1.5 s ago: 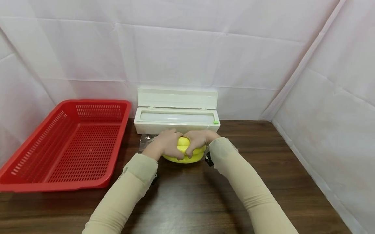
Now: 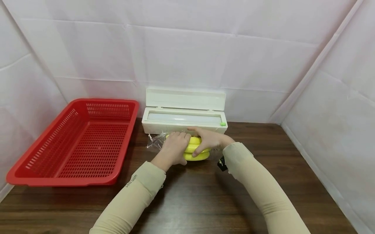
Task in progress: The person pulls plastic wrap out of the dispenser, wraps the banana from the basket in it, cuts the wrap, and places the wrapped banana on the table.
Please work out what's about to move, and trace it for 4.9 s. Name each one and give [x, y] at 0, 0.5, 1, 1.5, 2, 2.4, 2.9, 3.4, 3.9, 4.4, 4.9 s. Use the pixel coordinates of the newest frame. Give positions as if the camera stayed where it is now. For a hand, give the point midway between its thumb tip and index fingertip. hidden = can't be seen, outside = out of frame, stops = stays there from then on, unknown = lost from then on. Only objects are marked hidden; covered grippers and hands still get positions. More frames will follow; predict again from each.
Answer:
left hand: [191, 148] [192, 147] [191, 146] [193, 147] [192, 148] [191, 149] [192, 150] [191, 140] [194, 144] [196, 149] [194, 147]

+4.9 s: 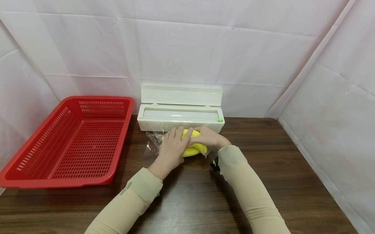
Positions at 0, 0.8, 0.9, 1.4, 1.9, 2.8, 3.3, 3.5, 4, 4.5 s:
left hand: [192, 143] [191, 140] [191, 139] [190, 137] [189, 137] [190, 133] [191, 137] [191, 137] [190, 141] [190, 141]

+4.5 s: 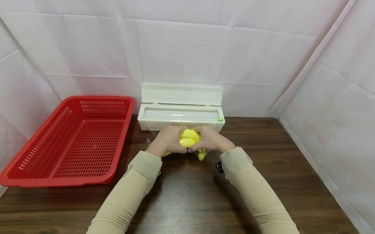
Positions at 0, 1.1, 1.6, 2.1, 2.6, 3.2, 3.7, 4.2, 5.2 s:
right hand: [194, 143] [199, 136] [199, 135] [201, 137] [199, 142] [201, 145] [201, 146] [200, 149] [203, 149]

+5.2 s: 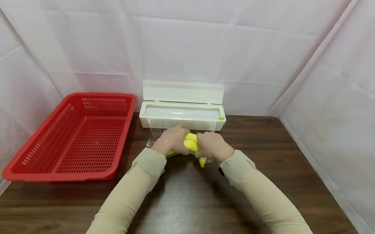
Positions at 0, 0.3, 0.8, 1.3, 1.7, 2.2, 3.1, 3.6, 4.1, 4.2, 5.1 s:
left hand: [193, 143] [194, 138] [192, 143] [189, 139] [188, 140] [189, 142] [192, 138] [193, 143] [204, 132] [205, 130] [216, 127]
right hand: [204, 148] [203, 146] [201, 140] [200, 140] [201, 141] [200, 145] [200, 140] [202, 142] [209, 135] [211, 134] [225, 128]

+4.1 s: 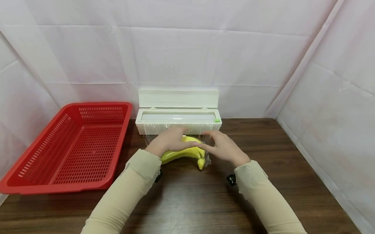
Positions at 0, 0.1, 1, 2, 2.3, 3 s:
left hand: [200, 135] [200, 133] [211, 130] [218, 125] [218, 124] [222, 124]
right hand: [205, 138] [207, 137] [221, 131] [223, 122] stops

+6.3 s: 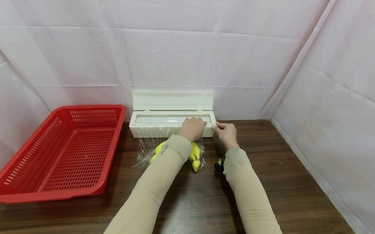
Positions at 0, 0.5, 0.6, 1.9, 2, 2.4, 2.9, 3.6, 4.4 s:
left hand: [208, 126] [206, 126] [205, 127] [203, 126] [203, 126] [202, 126] [200, 126] [196, 127] [192, 129]

